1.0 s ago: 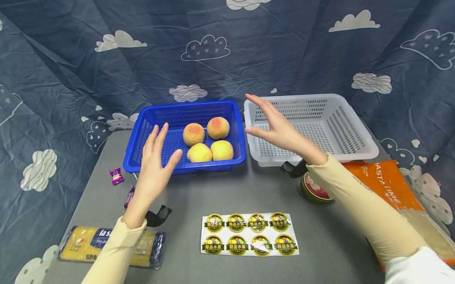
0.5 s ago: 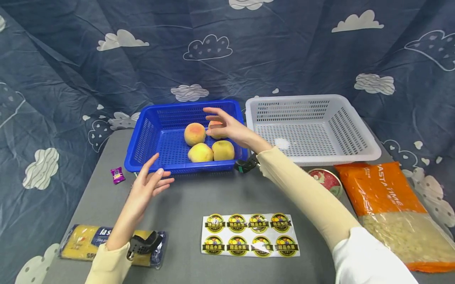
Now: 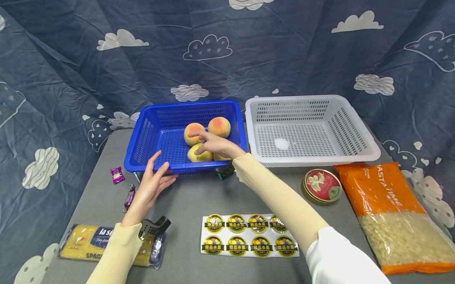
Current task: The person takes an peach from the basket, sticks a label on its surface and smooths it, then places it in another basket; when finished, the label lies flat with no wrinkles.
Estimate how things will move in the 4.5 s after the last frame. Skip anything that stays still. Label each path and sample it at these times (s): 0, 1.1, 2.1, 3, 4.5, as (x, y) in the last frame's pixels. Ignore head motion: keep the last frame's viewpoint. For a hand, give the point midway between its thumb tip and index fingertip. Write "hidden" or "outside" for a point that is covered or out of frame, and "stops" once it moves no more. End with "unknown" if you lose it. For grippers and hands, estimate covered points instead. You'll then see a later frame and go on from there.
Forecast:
yellow peach: (200, 154) (196, 155) (227, 148) (243, 189) (243, 191)
left hand: (171, 157) (174, 161) (174, 162) (174, 161) (265, 238)
right hand: (199, 144) (202, 152) (238, 144) (252, 186) (274, 207)

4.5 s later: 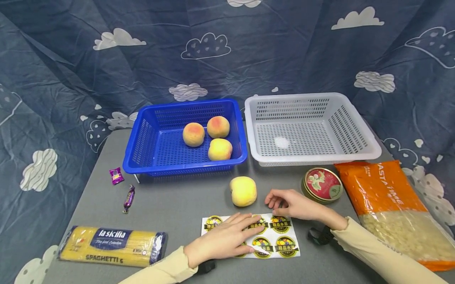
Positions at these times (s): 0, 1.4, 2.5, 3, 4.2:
round gold and black label: (280, 223) (254, 199) (245, 189) stops
left hand: (265, 238) (262, 239) (249, 190) (246, 189) (246, 184)
right hand: (274, 207) (261, 190) (253, 186) (253, 187) (254, 180)

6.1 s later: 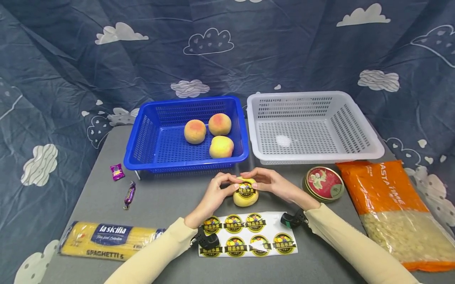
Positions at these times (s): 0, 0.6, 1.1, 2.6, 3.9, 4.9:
yellow peach: (245, 192) (245, 193) (245, 192) (276, 147) stops
round gold and black label: (246, 190) (244, 190) (244, 190) (282, 142) (274, 141) (274, 141)
left hand: (246, 183) (252, 187) (255, 187) (282, 140) (194, 157) (188, 154)
right hand: (254, 181) (253, 181) (265, 176) (349, 155) (266, 120) (220, 147)

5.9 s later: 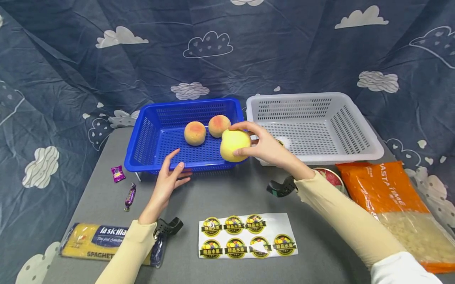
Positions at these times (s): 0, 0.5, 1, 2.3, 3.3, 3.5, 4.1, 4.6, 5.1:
yellow peach: (235, 145) (247, 183) (251, 192) stops
round gold and black label: (255, 224) (255, 224) (255, 224) (255, 224) (256, 217) (254, 199) (251, 190) stops
left hand: (188, 156) (188, 156) (188, 156) (245, 239) (244, 236) (247, 223) (253, 191) stops
right hand: (238, 141) (249, 182) (253, 190) (263, 224) (262, 208) (260, 191) (257, 181) (260, 190) (262, 186)

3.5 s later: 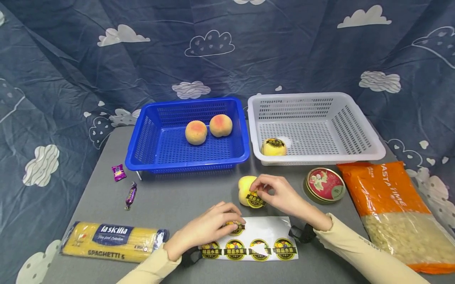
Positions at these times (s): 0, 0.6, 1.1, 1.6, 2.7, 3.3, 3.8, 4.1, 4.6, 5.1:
round gold and black label: (255, 199) (252, 190) stops
left hand: (248, 223) (254, 190) (255, 191) (253, 190) (257, 187) (260, 191) (257, 188) stops
right hand: (261, 191) (258, 181) (261, 190) (263, 186) (264, 182) (262, 186) (261, 190) (264, 188) (264, 184) (263, 190)

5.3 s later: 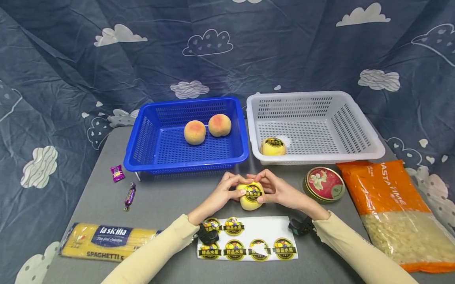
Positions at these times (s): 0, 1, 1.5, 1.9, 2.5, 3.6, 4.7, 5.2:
yellow peach: (250, 196) (268, 179) (296, 134) (300, 139) (295, 146) stops
peach with red blush: (220, 125) (220, 125) (220, 125) (220, 125) (220, 125) (220, 125) (215, 135) (211, 125)
round gold and black label: (253, 193) (268, 179) (297, 130) (304, 134) (298, 144) stops
left hand: (255, 186) (280, 178) (309, 132) (313, 137) (305, 141) (187, 161) (182, 156) (183, 156)
right hand: (263, 190) (342, 159) (350, 156) (350, 156) (350, 156) (272, 107) (215, 129) (212, 117)

